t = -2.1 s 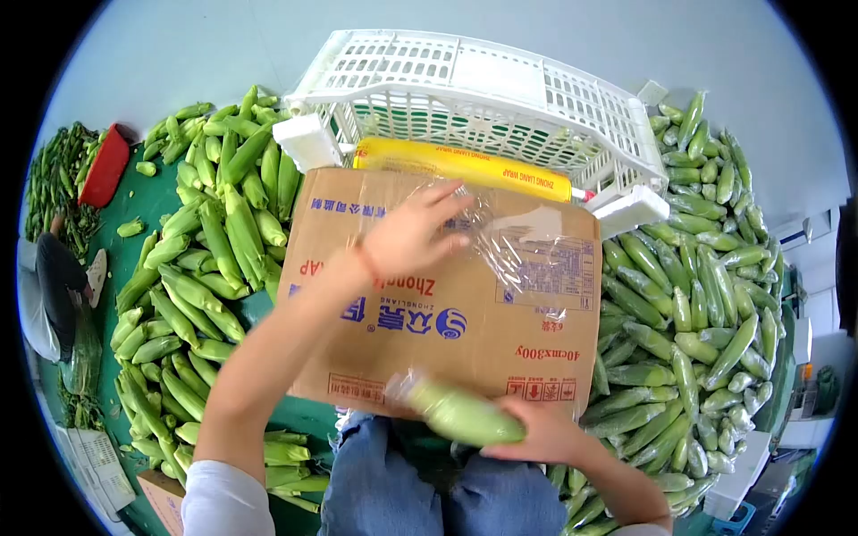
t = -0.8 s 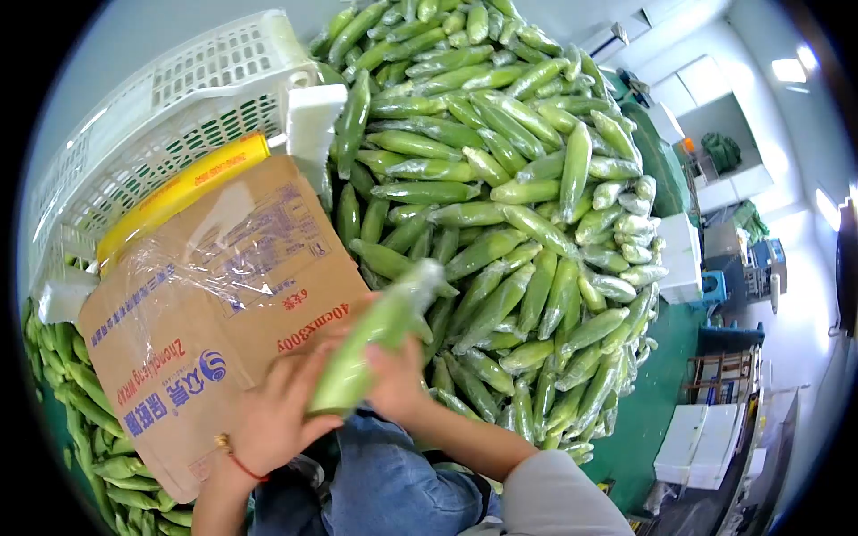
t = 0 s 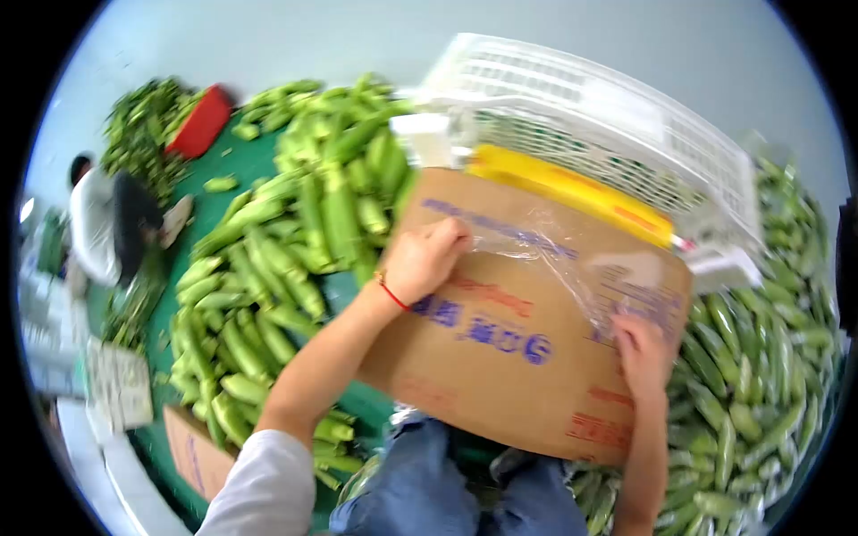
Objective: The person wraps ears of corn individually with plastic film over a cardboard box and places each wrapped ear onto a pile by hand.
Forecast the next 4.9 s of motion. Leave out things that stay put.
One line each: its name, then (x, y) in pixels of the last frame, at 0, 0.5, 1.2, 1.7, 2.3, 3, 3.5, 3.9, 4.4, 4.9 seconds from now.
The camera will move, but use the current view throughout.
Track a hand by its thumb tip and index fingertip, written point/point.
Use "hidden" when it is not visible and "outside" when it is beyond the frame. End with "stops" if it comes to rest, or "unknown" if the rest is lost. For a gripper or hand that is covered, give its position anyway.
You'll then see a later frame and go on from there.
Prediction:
green ear of corn: (295, 322) (295, 322) (380, 337) (526, 360) (526, 400) (505, 341) (564, 406) (554, 378) (626, 405) (724, 494)
left hand: (460, 256)/(460, 247) (338, 377)/(329, 363) (350, 387)/(337, 336) (489, 384)/(513, 351) (514, 421)/(519, 361) (531, 264)/(550, 226) (567, 349)/(593, 300) (488, 284)/(501, 292) (526, 400)/(529, 369) (528, 408)/(555, 366)
right hand: (622, 341)/(627, 328) (594, 449)/(595, 444) (584, 451)/(585, 453) (559, 374)/(587, 349) (545, 373)/(567, 382) (530, 368)/(550, 329) (581, 389)/(511, 413) (562, 430)/(584, 371) (667, 377)/(690, 350) (729, 486)/(723, 478)

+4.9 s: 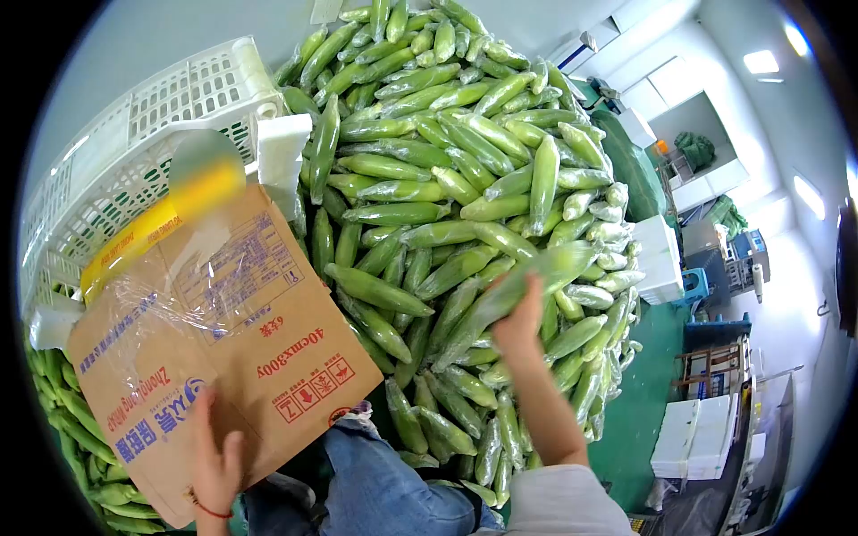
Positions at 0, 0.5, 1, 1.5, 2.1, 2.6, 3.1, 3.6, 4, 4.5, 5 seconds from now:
green ear of corn: (140, 496) (140, 496) (140, 496) (141, 495) (154, 465) (171, 406) (197, 421) (145, 359) (256, 494) (151, 443) (239, 428)
yellow roll of plastic film: (158, 224) (158, 224) (143, 240) (143, 237) (143, 237) (143, 237) (143, 239) (162, 224) stops
left hand: (234, 439)/(206, 394) (129, 379)/(107, 352) (186, 511)/(180, 506) (142, 480)/(144, 505) (176, 494)/(136, 455) (211, 476)/(185, 460) (203, 427)/(188, 408) (139, 308)/(131, 269) (144, 320)/(135, 283) (87, 358)/(92, 345) (185, 438)/(223, 446)
right hand: (529, 271)/(513, 273) (258, 325)/(242, 299) (337, 372)/(342, 375) (340, 388)/(345, 388) (322, 405)/(325, 401) (205, 385)/(200, 351) (208, 387)/(231, 383) (170, 369)/(142, 330) (307, 490)/(279, 449) (175, 397)/(161, 458) (236, 358)/(212, 310)

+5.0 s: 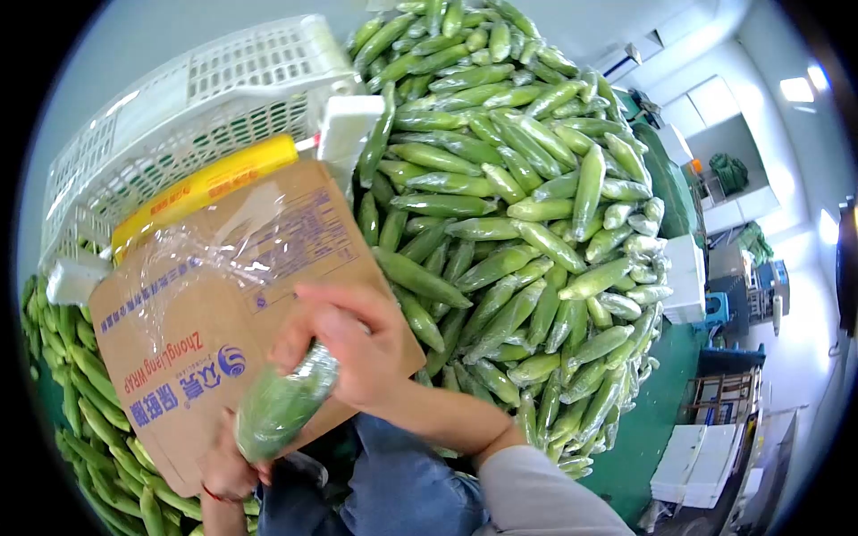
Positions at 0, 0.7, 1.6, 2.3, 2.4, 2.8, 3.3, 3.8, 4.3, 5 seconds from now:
green ear of corn: (286, 399) (627, 278) hidden hidden hidden hidden hidden hidden hidden hidden
green ear of corn: hidden hidden (137, 487) (158, 431) (203, 418) (215, 382) (237, 376) (170, 332) (284, 415) (205, 400)
yellow roll of plastic film: (205, 190) (205, 190) (174, 211) (162, 215) (162, 215) (162, 215) (176, 207) (199, 194) stops
left hand: (211, 406)/(251, 417) (246, 426)/(233, 380) (200, 481)/(194, 476) (180, 485)/(143, 462) (212, 458)/(192, 427) (233, 444)/(209, 419) (231, 373)/(222, 363) (176, 273)/(164, 227) (172, 321)/(161, 293) (143, 366)/(153, 354)
right hand: (309, 324)/(290, 273) (634, 274)/(627, 275) (382, 349)/(383, 353) (373, 384)/(374, 381) (374, 390)/(371, 384) (252, 373)/(244, 329) (239, 341)/(258, 335) (206, 340)/(180, 299) (318, 439)/(308, 396) (243, 406)/(233, 378)

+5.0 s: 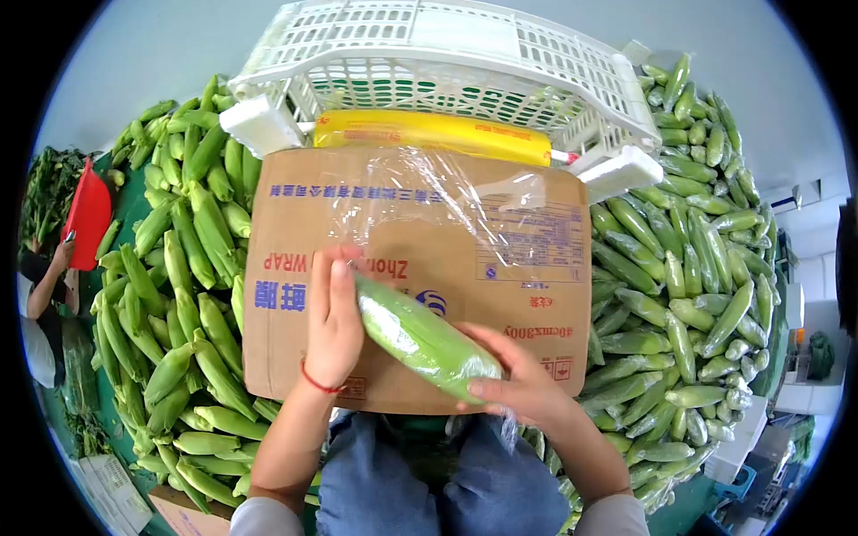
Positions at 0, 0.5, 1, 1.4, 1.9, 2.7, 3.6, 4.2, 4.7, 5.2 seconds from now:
green ear of corn: (424, 340) (504, 354) (616, 285) hidden hidden hidden hidden hidden hidden hidden
green ear of corn: (168, 375) (168, 375) (168, 375) (168, 375) (168, 375) (424, 353) (419, 309) (427, 298) (422, 275) (440, 439)
left hand: (341, 263)/(358, 258) (458, 409)/(438, 328) (370, 360)/(372, 309) (314, 232)/(313, 229) (269, 424)/(267, 420) (409, 378)/(449, 349) (422, 272)/(402, 268) (413, 284)/(400, 240) (409, 223)/(417, 167) (418, 234)/(422, 173)
right hand: (479, 368)/(449, 330) (504, 368)/(554, 260) (615, 310)/(627, 284) (537, 266)/(543, 259) (539, 389)/(541, 389) (533, 399)/(537, 399) (461, 296)/(476, 290) (436, 332)/(442, 275) (429, 315)/(425, 261) (477, 454)/(466, 405)

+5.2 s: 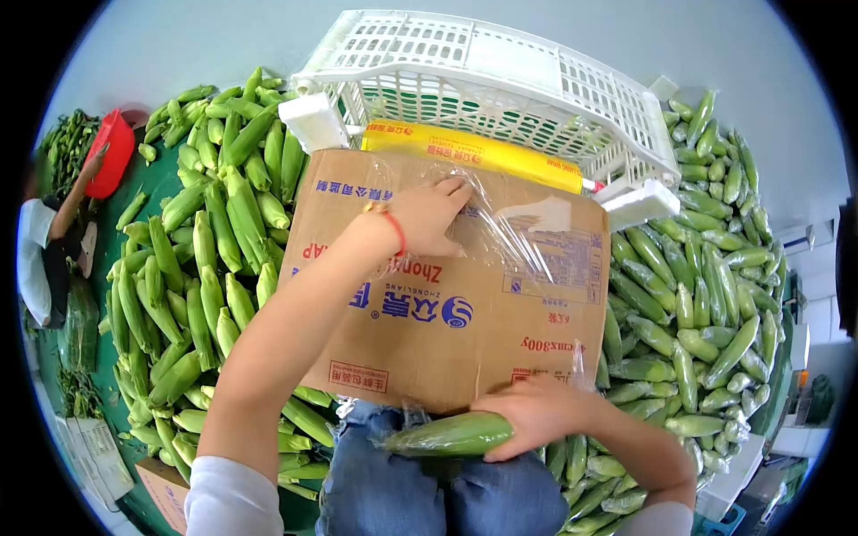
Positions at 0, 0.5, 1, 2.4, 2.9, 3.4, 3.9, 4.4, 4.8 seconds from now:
green ear of corn: (456, 435) (459, 347) (442, 359) hidden hidden (626, 322) stops
green ear of corn: hidden hidden hidden hidden (228, 344) (418, 343) (460, 312) (459, 303) (460, 334)
left hand: (456, 242)/(465, 186) (413, 239)/(418, 209) (343, 280)/(373, 299) (317, 296)/(318, 290) (257, 363)/(219, 351) (372, 360)/(415, 332) (415, 358)/(411, 309) (450, 266)/(444, 261) (451, 328)/(441, 274)
right hand: (491, 452)/(484, 406) (487, 309)/(440, 372) (541, 365)/(542, 342) (590, 334)/(589, 332) (547, 406)/(548, 404) (541, 411)/(546, 409) (485, 324)/(509, 289) (486, 293)/(504, 284) (470, 352)/(491, 310)

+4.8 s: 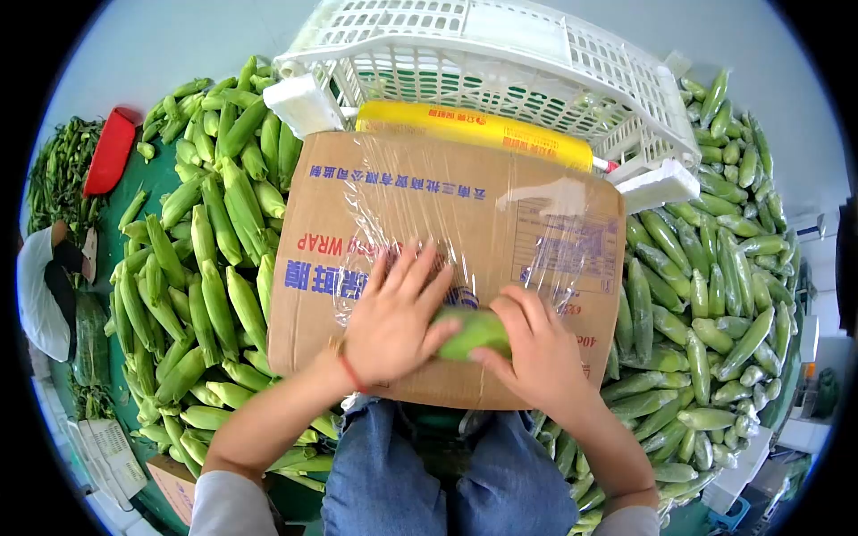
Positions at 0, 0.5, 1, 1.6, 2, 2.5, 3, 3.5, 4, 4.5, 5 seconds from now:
green ear of corn: (463, 332) (466, 306) (450, 389) (470, 343) (488, 363) (589, 337) (666, 318) stops
green ear of corn: (245, 311) (245, 311) (245, 311) (245, 311) (245, 311) (245, 311) (245, 311) (245, 311) (247, 301) (405, 338) (444, 301)
left hand: (454, 322)/(443, 264) (460, 298)/(451, 238) (457, 235)/(471, 169) (396, 187)/(434, 205) (382, 300)/(413, 329) (568, 401)/(602, 329) (372, 241)/(378, 206) (305, 383)/(304, 377) (262, 321)/(246, 316) (329, 368)/(345, 336) (400, 379)/(404, 347)
right hand: (474, 350)/(497, 304) (476, 324)/(481, 271) (476, 418)/(489, 369) (518, 314)/(414, 353) (602, 329)/(598, 291) (570, 384)/(577, 330) (577, 301)/(588, 264) (585, 372)/(582, 374) (563, 391)/(564, 391) (546, 401)/(549, 397) (482, 318)/(505, 284)

